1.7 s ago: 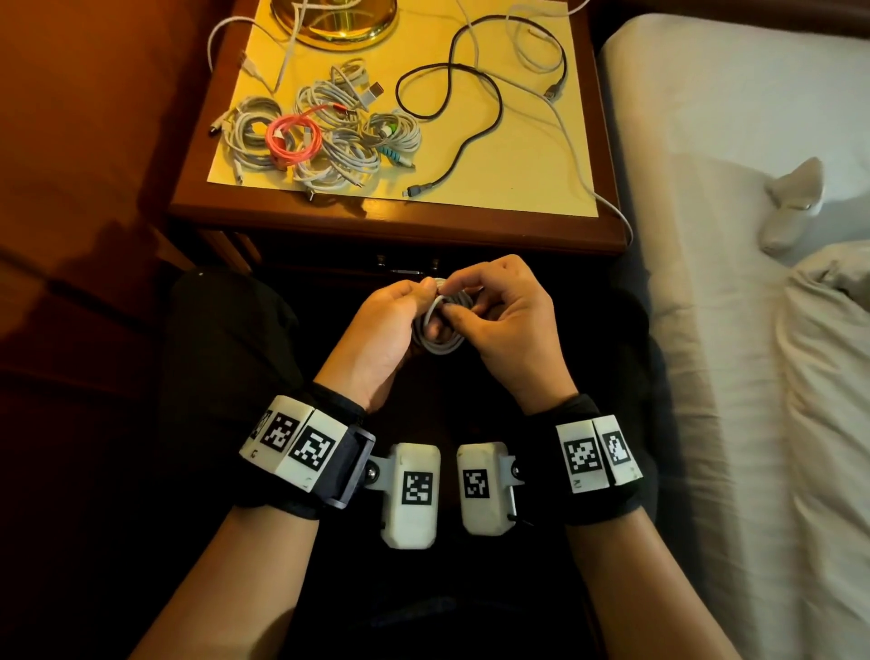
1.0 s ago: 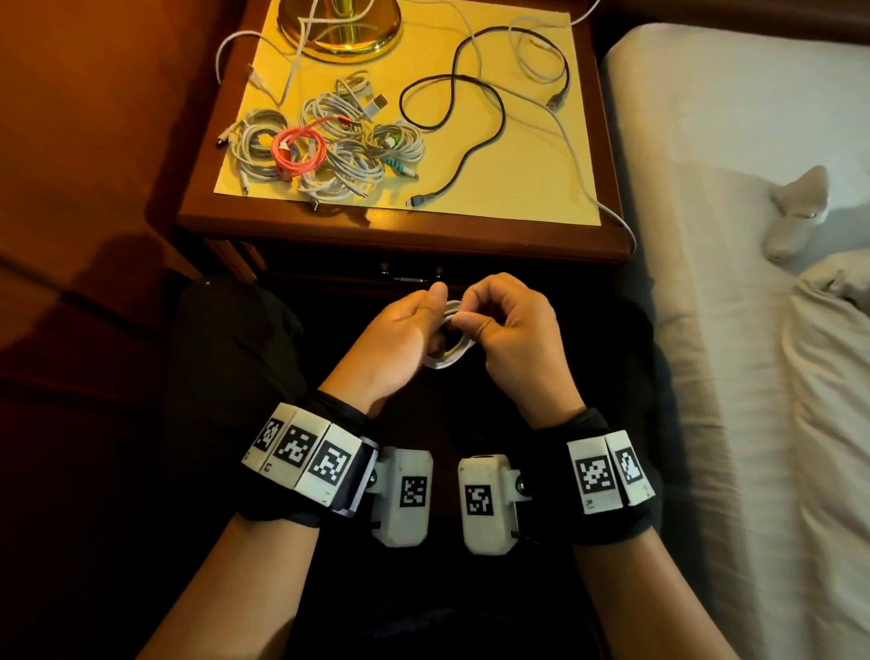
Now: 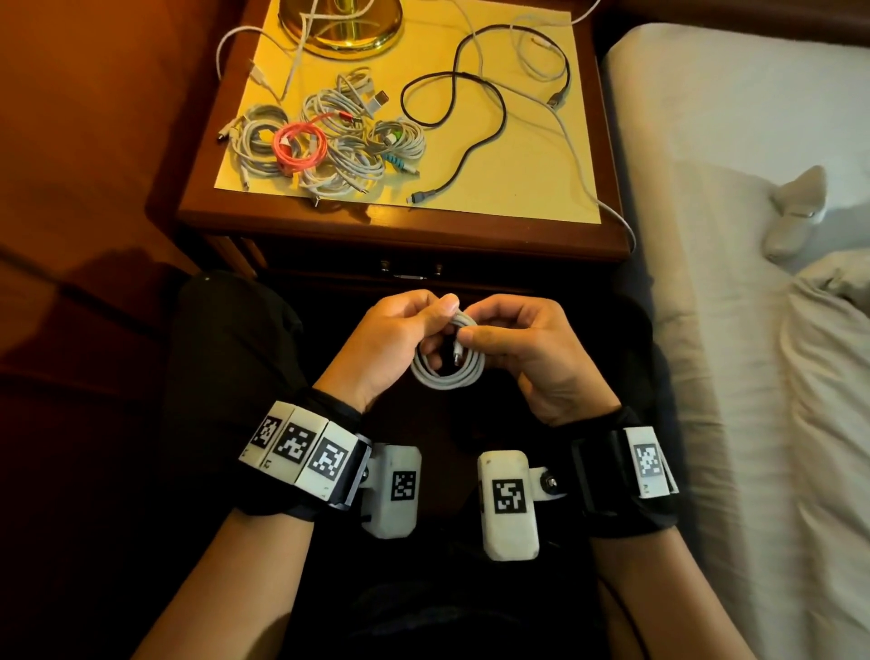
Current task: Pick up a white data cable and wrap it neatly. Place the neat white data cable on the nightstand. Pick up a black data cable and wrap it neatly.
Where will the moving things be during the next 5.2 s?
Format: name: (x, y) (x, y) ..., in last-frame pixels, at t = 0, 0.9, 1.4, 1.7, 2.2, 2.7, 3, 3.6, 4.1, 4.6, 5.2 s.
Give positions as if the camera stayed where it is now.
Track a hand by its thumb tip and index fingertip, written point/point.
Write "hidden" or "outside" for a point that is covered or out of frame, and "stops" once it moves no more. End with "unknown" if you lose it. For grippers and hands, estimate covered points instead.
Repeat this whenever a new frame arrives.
white data cable: (449, 352) (443, 328) (482, 230) (469, 201) (387, 56) (370, 124) stops
black data cable: (473, 80) (473, 80) (473, 80) (473, 80) (473, 80) (473, 80) (473, 80) (462, 71) (462, 95) (492, 80) outside
left hand: (452, 296)/(453, 332) (454, 280)/(446, 300) (361, 142)/(320, 115) (345, 143)/(331, 124) (343, 146)/(331, 129) (342, 145)/(332, 128) (342, 145)/(332, 128) (341, 146)/(330, 129) (342, 147)/(334, 135) (338, 101)/(320, 90) outside/(480, 38)
right hand: (457, 337)/(457, 325) (451, 319)/(452, 325) (494, 219)/(499, 230) (482, 189)/(482, 200) (405, 53)/(400, 57) (395, 86)/(407, 103) (493, 104)/(513, 124) (480, 146)/(492, 145) (499, 172)/(497, 156) (551, 104)/(516, 70) outside

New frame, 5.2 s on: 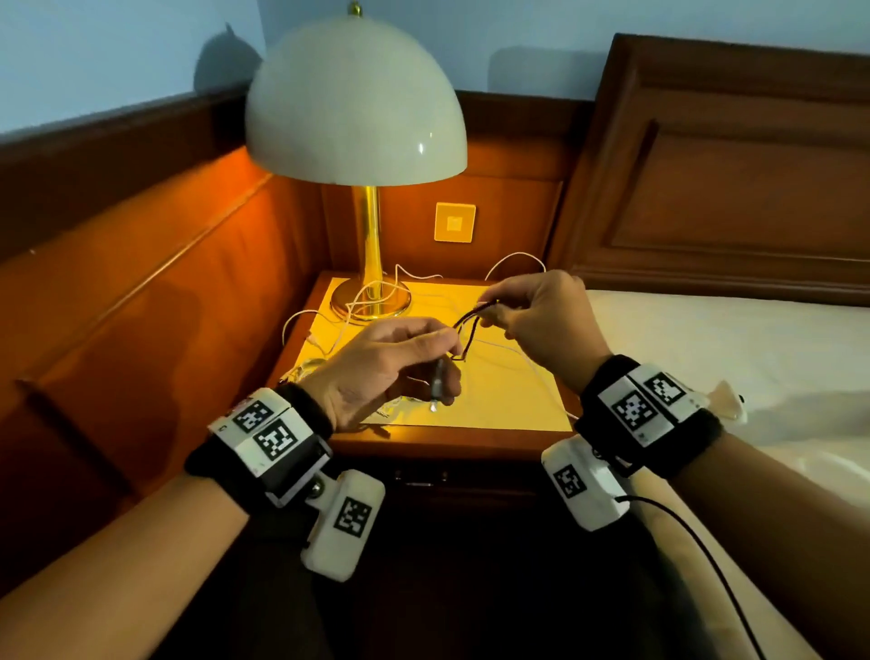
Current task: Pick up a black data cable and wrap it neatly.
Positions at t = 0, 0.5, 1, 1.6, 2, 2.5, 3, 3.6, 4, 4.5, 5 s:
black data cable: (470, 318) (419, 280) (396, 258) (461, 32) (444, 294) (492, 381) (417, 482) (423, 510) (430, 506) (444, 514) (433, 481)
left hand: (456, 337)/(458, 355) (254, 199)/(276, 214) (194, 204)/(216, 206) (232, 106)/(261, 119) (287, 143)/(320, 168) (432, 312)/(455, 350) (344, 467)/(359, 482) (407, 467)/(427, 482) (411, 471)/(434, 498) (440, 487)/(458, 528) (405, 467)/(397, 502)
right hand: (479, 304)/(475, 303) (493, 348)/(495, 366) (478, 253)/(471, 272) (518, 56)/(498, 101) (486, 287)/(496, 286) (458, 420)/(462, 370) (465, 508)/(475, 515) (439, 507)/(443, 539) (450, 496)/(465, 508) (454, 500)/(466, 508) (467, 493)/(482, 510)

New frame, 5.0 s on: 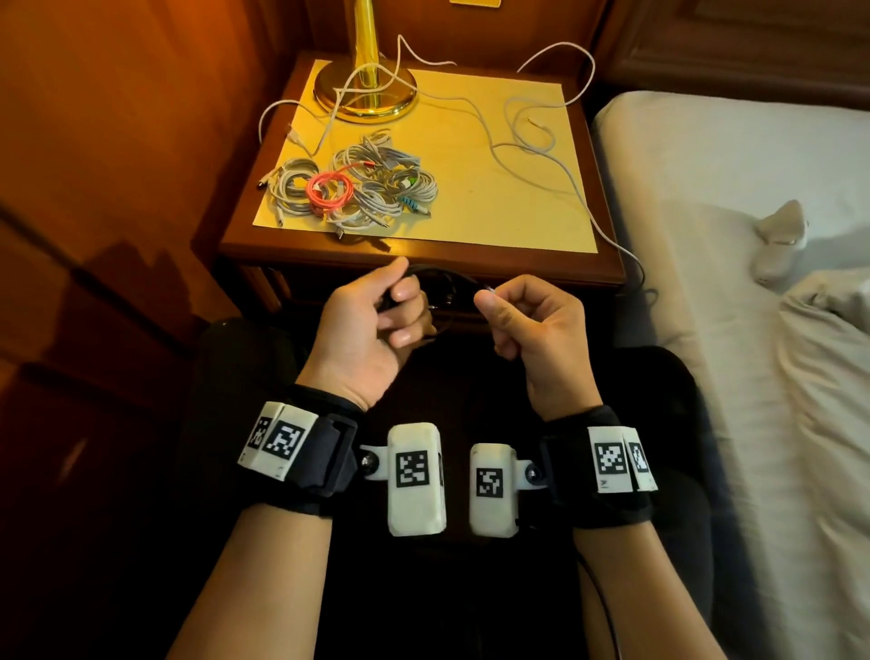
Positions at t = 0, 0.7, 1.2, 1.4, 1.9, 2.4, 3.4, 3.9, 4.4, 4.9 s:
black data cable: (438, 276) (399, 277) (467, 301) (473, 301) (459, 304) (410, 258) (473, 316) (427, 279) (389, 260) (464, 313)
left hand: (404, 264)/(395, 298) (343, 249)/(376, 267) (439, 282)/(464, 313) (451, 286)/(475, 326) (436, 292)/(423, 334) (355, 257)/(373, 273) (459, 302)/(485, 335) (390, 261)/(395, 280) (353, 247)/(384, 264) (447, 296)/(469, 326)
right hand: (477, 294)/(493, 313) (462, 333)/(468, 348) (504, 278)/(502, 308) (496, 274)/(508, 304) (492, 306)/(497, 319) (493, 320)/(492, 324) (488, 286)/(501, 307) (500, 309)/(501, 314) (458, 335)/(459, 353) (483, 294)/(482, 322)

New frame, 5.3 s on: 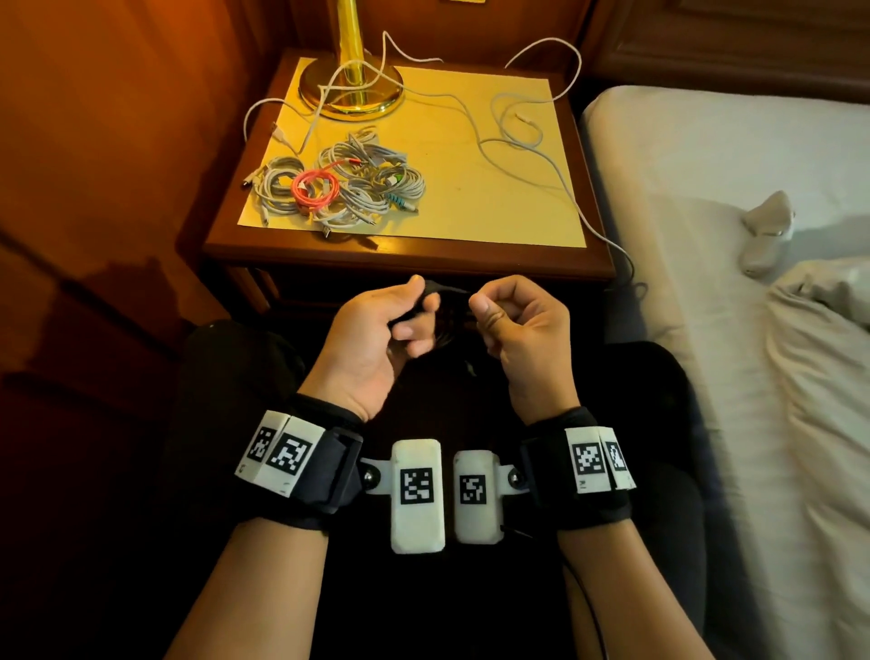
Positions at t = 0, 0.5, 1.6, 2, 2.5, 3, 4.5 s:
black data cable: (446, 306) (380, 263) (442, 330) (437, 319) (446, 314) (462, 314) (451, 336)
left hand: (415, 279)/(437, 309) (336, 243)/(363, 263) (426, 297)/(437, 326) (421, 281)/(412, 320) (424, 280)/(445, 334) (446, 297)/(455, 283) (433, 319)/(445, 314)
right hand: (474, 297)/(479, 307) (475, 313)/(474, 326) (460, 307)/(456, 309) (468, 313)/(448, 296) (454, 319)/(455, 340) (473, 310)/(465, 332) (478, 301)/(451, 322)

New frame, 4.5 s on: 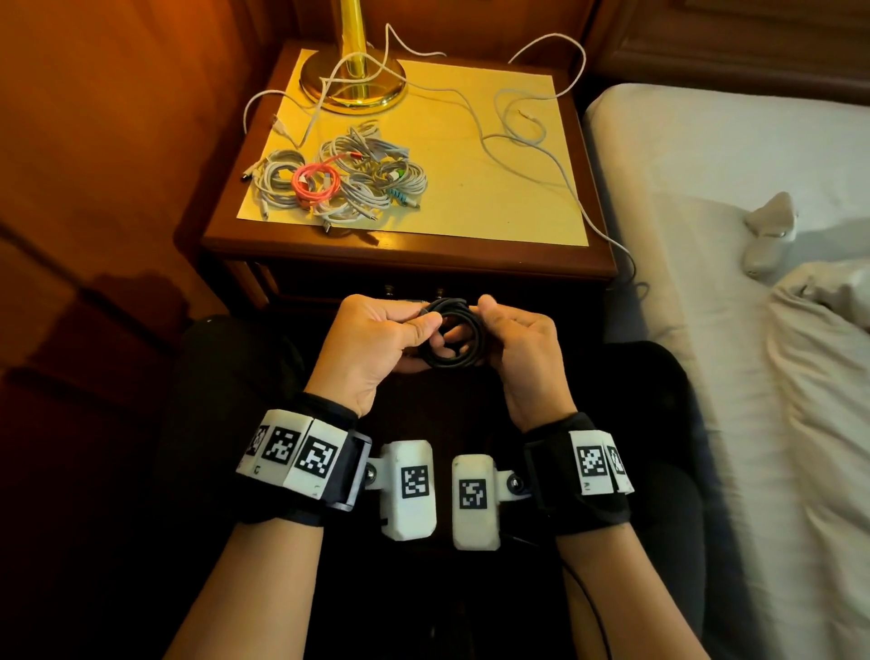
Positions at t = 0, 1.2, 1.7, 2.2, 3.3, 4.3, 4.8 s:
black data cable: (453, 333) (453, 316) (448, 322) (430, 312) (439, 306) (452, 310) (449, 322)
left hand: (434, 316)/(447, 312) (438, 304)/(446, 292) (433, 303)/(445, 294) (416, 296)/(424, 308) (433, 305)/(413, 295) (435, 311)/(443, 311) (433, 322)/(442, 322)
right hand: (480, 298)/(453, 320) (467, 332)/(459, 333) (460, 347)/(454, 334) (458, 334)/(456, 350) (476, 320)/(474, 326) (463, 323)/(462, 317) (463, 334)/(451, 328)

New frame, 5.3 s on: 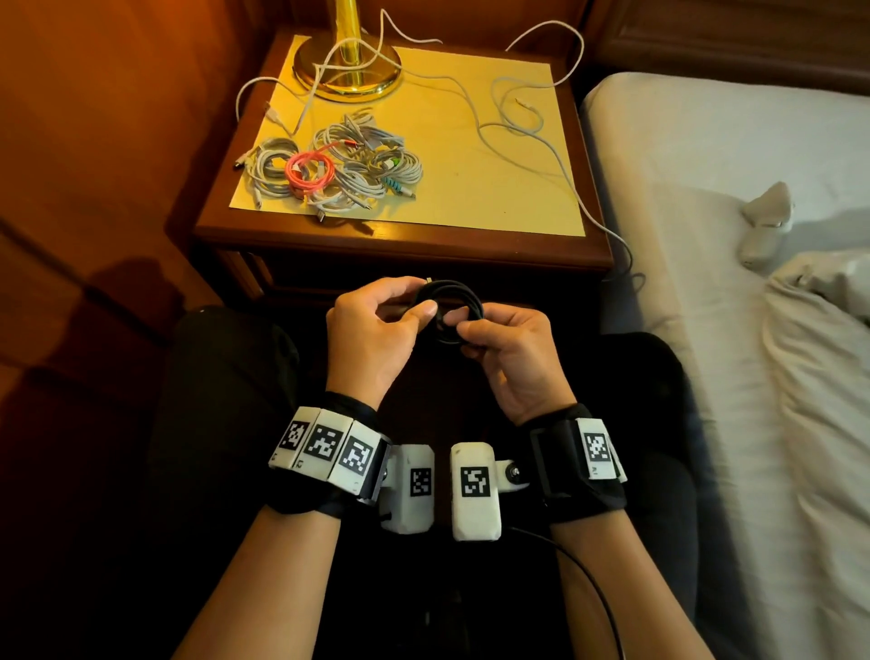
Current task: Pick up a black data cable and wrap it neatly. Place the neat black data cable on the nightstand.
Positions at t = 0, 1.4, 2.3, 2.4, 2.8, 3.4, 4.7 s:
black data cable: (449, 309) (446, 318) (454, 312) (453, 307) (451, 300) (443, 280) (450, 170)
left hand: (429, 300)/(423, 275) (429, 310)/(436, 294) (432, 309)/(449, 310) (431, 305)/(448, 307) (432, 301)/(448, 306) (415, 276)/(439, 278) (367, 185)/(341, 163)
right hand: (458, 330)/(450, 321) (456, 319)/(452, 321) (465, 306)/(451, 314) (462, 306)/(456, 316) (470, 301)/(466, 310) (464, 286)/(455, 294) (468, 158)/(458, 159)

